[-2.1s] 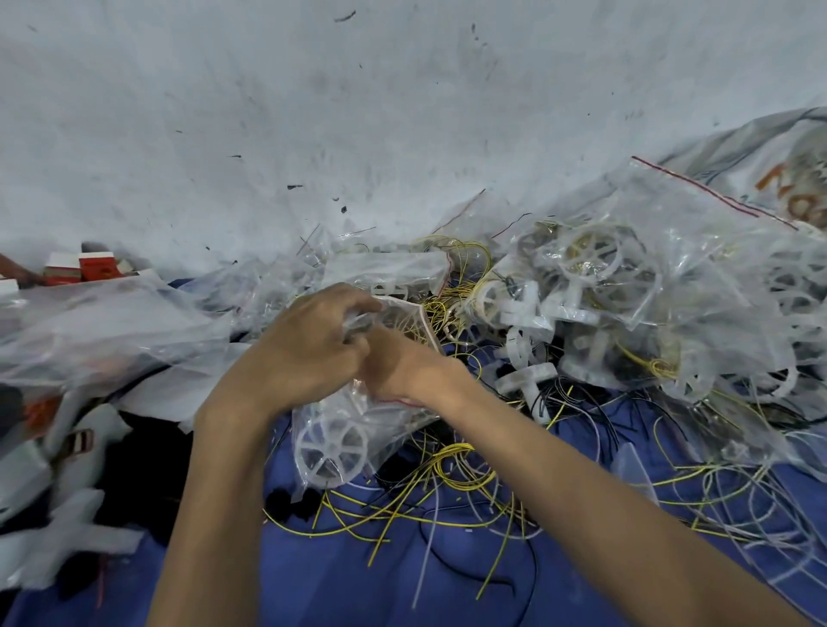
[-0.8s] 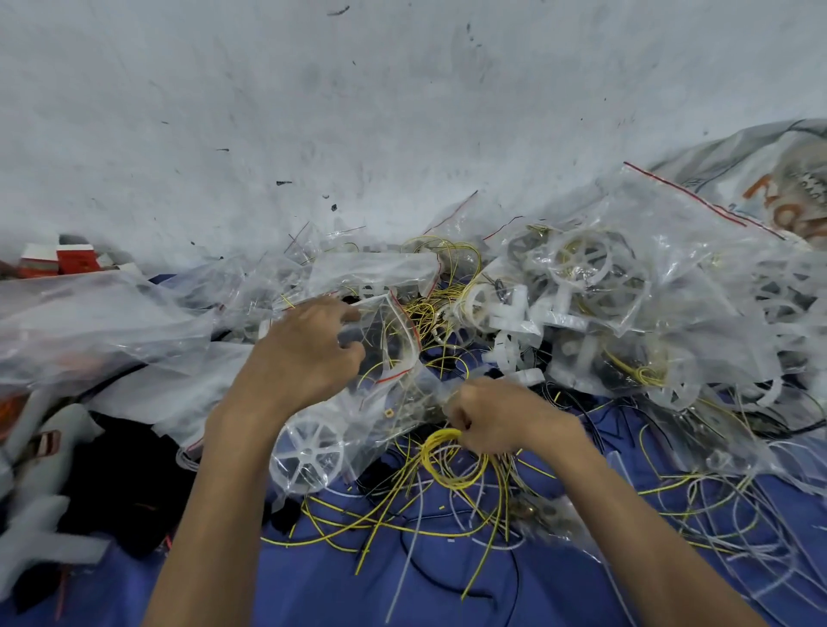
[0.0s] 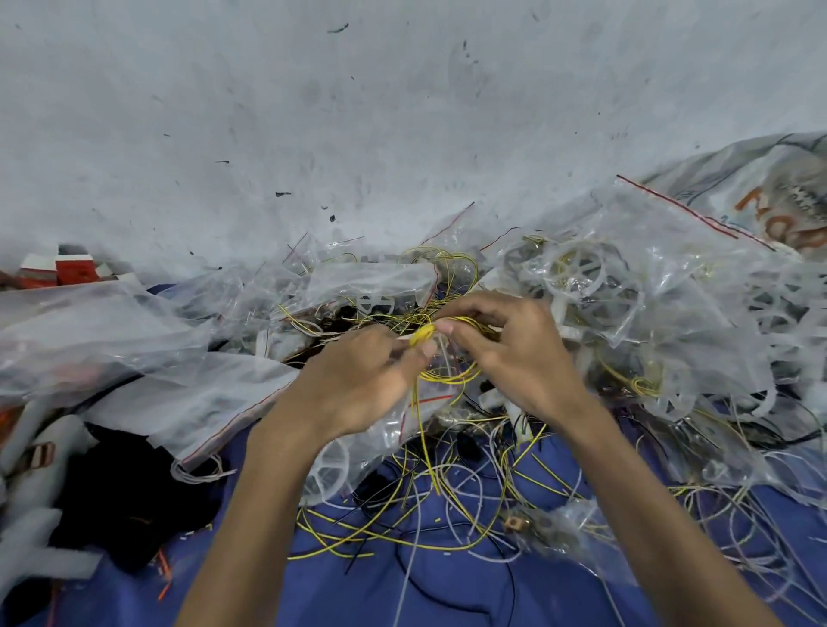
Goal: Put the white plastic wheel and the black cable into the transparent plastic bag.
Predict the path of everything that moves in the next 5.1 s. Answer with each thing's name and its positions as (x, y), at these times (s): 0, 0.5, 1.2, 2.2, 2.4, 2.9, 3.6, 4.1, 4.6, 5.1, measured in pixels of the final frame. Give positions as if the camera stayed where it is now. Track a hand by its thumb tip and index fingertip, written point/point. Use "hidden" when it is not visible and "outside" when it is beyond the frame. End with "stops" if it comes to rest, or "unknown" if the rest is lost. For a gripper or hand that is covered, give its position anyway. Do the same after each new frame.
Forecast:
clear zip bag with red seal: (372, 433) (384, 417) (373, 413) (343, 430) (339, 423) (312, 398) (292, 350) (367, 398) (359, 385) (354, 392)
white plastic wheel: (323, 469) (326, 467) (319, 467) (311, 473) (294, 482) (293, 477) (326, 426) (307, 443) stops
coiled yellow cable: (442, 349) (408, 329) (444, 335) hidden hidden (270, 412) (263, 426) (329, 448) (323, 445) (330, 447)
white plastic wheel: (507, 402) (507, 402) (507, 402) (507, 402) (507, 402) (507, 402) (507, 402) (518, 401) (527, 399) (459, 497)
left hand: (432, 339)/(403, 385) (396, 316)/(384, 363) (390, 344)/(405, 329) (367, 344)/(422, 318) (353, 326)/(398, 300) (296, 291)/(317, 292) (235, 283)/(228, 294) (364, 382)/(397, 340) (335, 377)/(376, 352) (327, 372)/(370, 350)
right hand: (438, 321)/(433, 317) (413, 310)/(375, 297) (445, 297)/(423, 320) (375, 388)/(392, 406) (352, 384)/(359, 411) (295, 345)/(317, 353) (354, 295)/(335, 298) (482, 390)/(484, 346) (551, 391)/(550, 393) (562, 426)/(527, 415)

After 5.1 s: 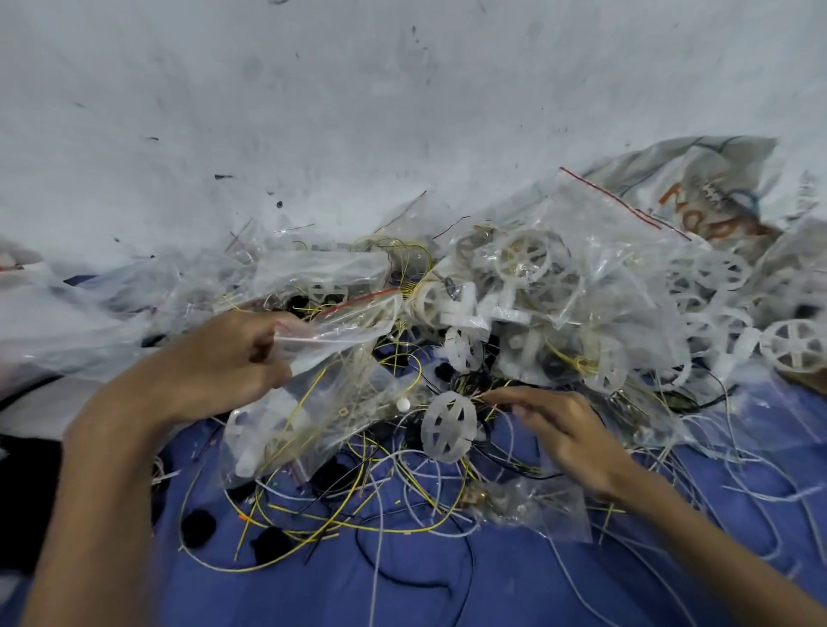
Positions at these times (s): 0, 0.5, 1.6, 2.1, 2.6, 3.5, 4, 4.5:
clear zip bag with red seal: (310, 381) (316, 379) (295, 371) (271, 370) (278, 372) (290, 373) (298, 388) (331, 379)
white plastic wheel: (258, 430) (265, 429) (255, 424) (247, 430) (248, 423) (250, 421) (245, 442) (246, 454)
coiled yellow cable: (287, 437) (292, 436) (278, 438) (268, 442) (272, 442) (273, 445) hidden hidden
tangled thin black cable: (504, 433) (506, 423) (493, 477) (492, 480) (483, 472) (492, 498) stops
coiled black cable: hidden hidden hidden hidden hidden hidden (562, 262) (469, 226)
left hand: (281, 362)/(326, 337) (290, 364)/(337, 338) (251, 361)/(299, 337) (226, 363)/(260, 346) (232, 361)/(271, 336) (245, 360)/(285, 334) (342, 343)/(290, 391) (338, 379)/(345, 306)
right hand: (513, 404)/(481, 396) (498, 384)/(493, 374) (461, 425)/(442, 417) (482, 360)/(474, 357) (509, 211)/(502, 194) (513, 402)/(556, 410) (559, 282)/(555, 283) (445, 249)/(437, 245)

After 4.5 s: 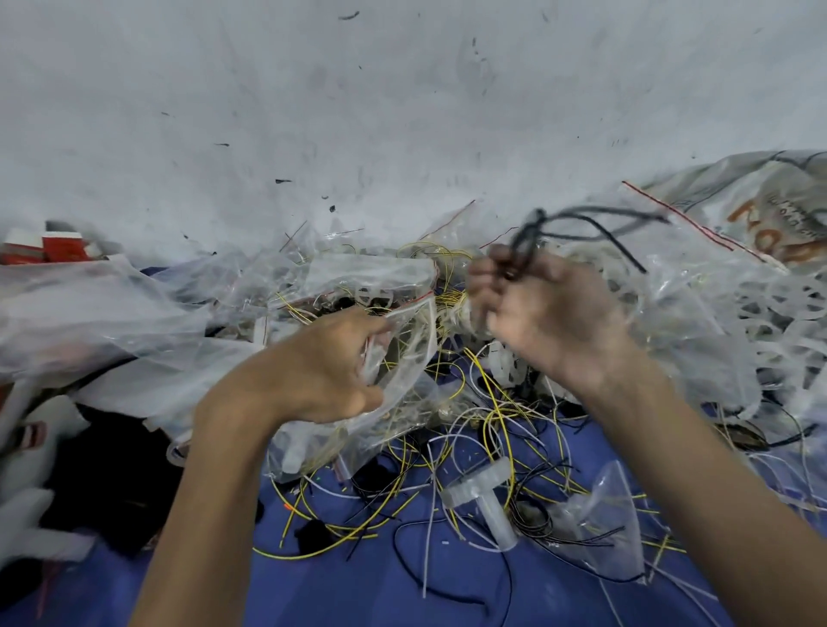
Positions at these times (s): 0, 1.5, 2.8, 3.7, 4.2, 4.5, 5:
clear zip bag with red seal: (381, 381) (407, 407) (417, 418) (418, 407) (393, 399) (400, 405) (379, 432)
white plastic wheel: (300, 446) (322, 449) (331, 451) (326, 451) (312, 447) stops
coiled black cable: (532, 239) (362, 450) hidden hidden hidden hidden hidden
coiled white cable: hidden hidden (723, 501) (708, 390) (563, 341) (508, 333) hidden
left hand: (389, 382)/(399, 311) (420, 393)/(440, 330) (430, 397)/(453, 333) (430, 387)/(450, 315) (395, 362)/(423, 305) (408, 365)/(431, 314) (414, 382)/(446, 336)
right hand: (505, 261)/(498, 256) (451, 427)/(443, 418) (765, 451)/(740, 437) (728, 361)/(710, 383) (585, 322)/(557, 332) (533, 342)/(507, 311) (401, 384)/(408, 398)

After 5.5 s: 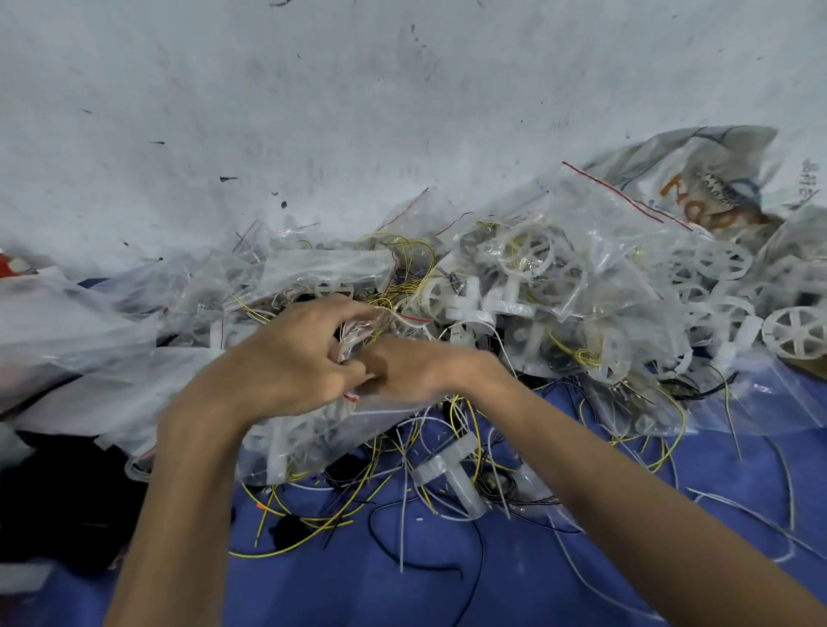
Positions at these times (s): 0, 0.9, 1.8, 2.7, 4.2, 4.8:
clear zip bag with red seal: (336, 416) (320, 381) (309, 388) (274, 347) (302, 343) (353, 373)
white plastic wheel: (278, 449) (263, 435) (304, 451) (256, 427) (273, 400) (327, 403)
coiled black cable: hidden (314, 421) (302, 389) hidden hidden hidden
round black foam piece: (289, 531) (289, 531) (289, 531) (290, 527) (353, 399) hidden
left hand: (372, 360)/(393, 305) (354, 364)/(333, 342) (325, 238)/(325, 261) (242, 302)/(234, 255) (227, 327)/(273, 286) (324, 316)/(397, 254)
right hand: (353, 384)/(356, 401) (523, 424)/(529, 430) (318, 409)/(329, 365) (283, 519)/(278, 493) (325, 419)/(317, 419) (332, 336)/(318, 312)

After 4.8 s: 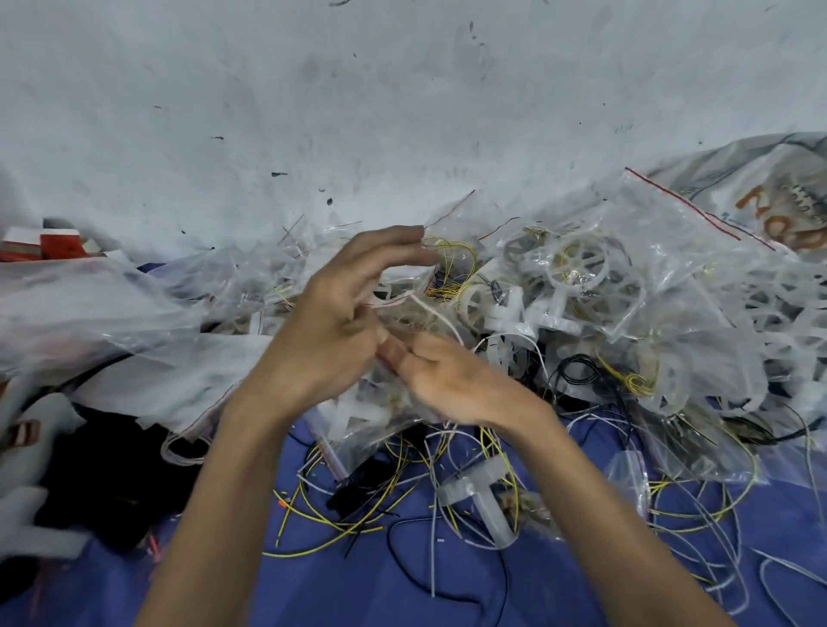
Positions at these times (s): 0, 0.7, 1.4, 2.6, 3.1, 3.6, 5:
clear zip bag with red seal: (381, 381) (436, 357) (411, 379) (405, 367) (416, 364) (422, 373) (369, 354)
white plastic wheel: (351, 411) (381, 379) (356, 399) (372, 377) (381, 377) (389, 376) hidden
coiled white cable: hidden (430, 377) (414, 401) hidden hidden hidden (392, 413)
small clear bag of metal parts: (618, 491) (618, 491) (618, 491) (589, 437) (633, 454) (563, 320) (410, 325)
left hand: (356, 320)/(436, 259) (378, 399)/(361, 382) (382, 311)/(383, 297) (363, 368)/(417, 298) (404, 381)/(409, 293) (385, 387)/(419, 286) (289, 263)/(278, 241)
right hand: (362, 341)/(351, 314) (482, 294)/(452, 328) (424, 329)/(391, 348) (563, 406)/(585, 430) (596, 342)/(624, 381) (581, 320)/(545, 295) (447, 254)/(450, 239)

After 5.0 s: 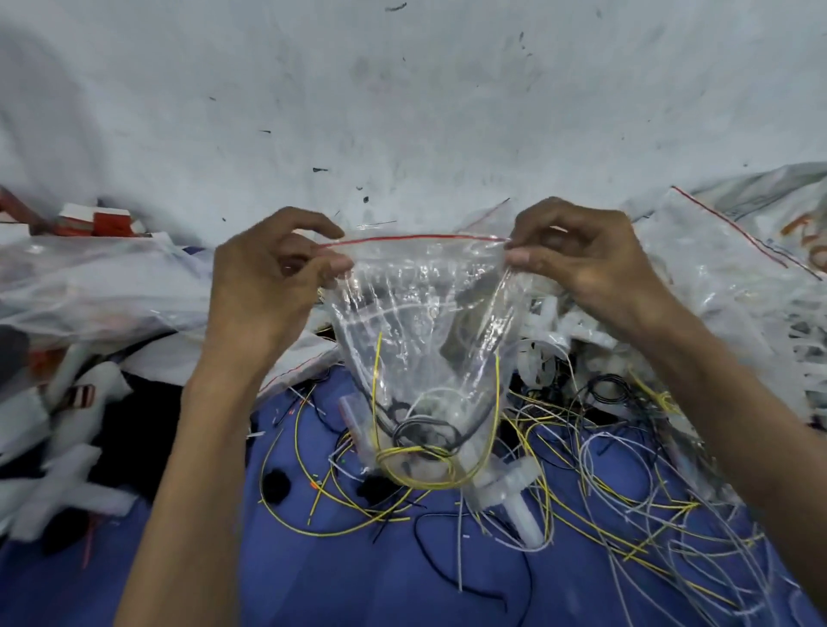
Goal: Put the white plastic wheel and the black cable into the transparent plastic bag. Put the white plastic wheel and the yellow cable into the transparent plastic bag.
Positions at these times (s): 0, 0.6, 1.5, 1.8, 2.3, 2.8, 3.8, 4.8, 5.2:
clear zip bag with red seal: (420, 349) (417, 371) (420, 382) (423, 382) (426, 388) (436, 334) (584, 252) (575, 260) (575, 260)
white plastic wheel: hidden hidden hidden hidden hidden (394, 392) (536, 301) stops
coiled yellow cable: (420, 465) (415, 483) (414, 488) (411, 488) (418, 484) (409, 426) hidden hidden hidden
coiled black cable: (426, 433) (421, 449) (419, 457) (419, 455) (424, 452) hidden hidden hidden hidden
small clear bag of metal parts: (476, 323) (464, 339) hidden hidden hidden hidden hidden hidden hidden
empty clear plastic bag: hidden hidden hidden hidden hidden hidden (207, 274) (376, 316) (401, 414)
left hand: (351, 256)/(347, 234) (345, 279)/(338, 262) (410, 281)/(405, 277) (424, 283)/(423, 279) (431, 279)/(433, 276) (443, 237)/(451, 249) (253, 302)/(216, 273) (357, 328)/(366, 325) (331, 443)/(351, 480)
right hand: (503, 258)/(508, 244) (493, 273)/(498, 277) (443, 287)/(443, 281) (439, 281)/(436, 279) (423, 285)/(433, 286) (433, 336)/(419, 350) (560, 256)/(581, 281) (445, 264)/(415, 287) (444, 360)/(442, 332)

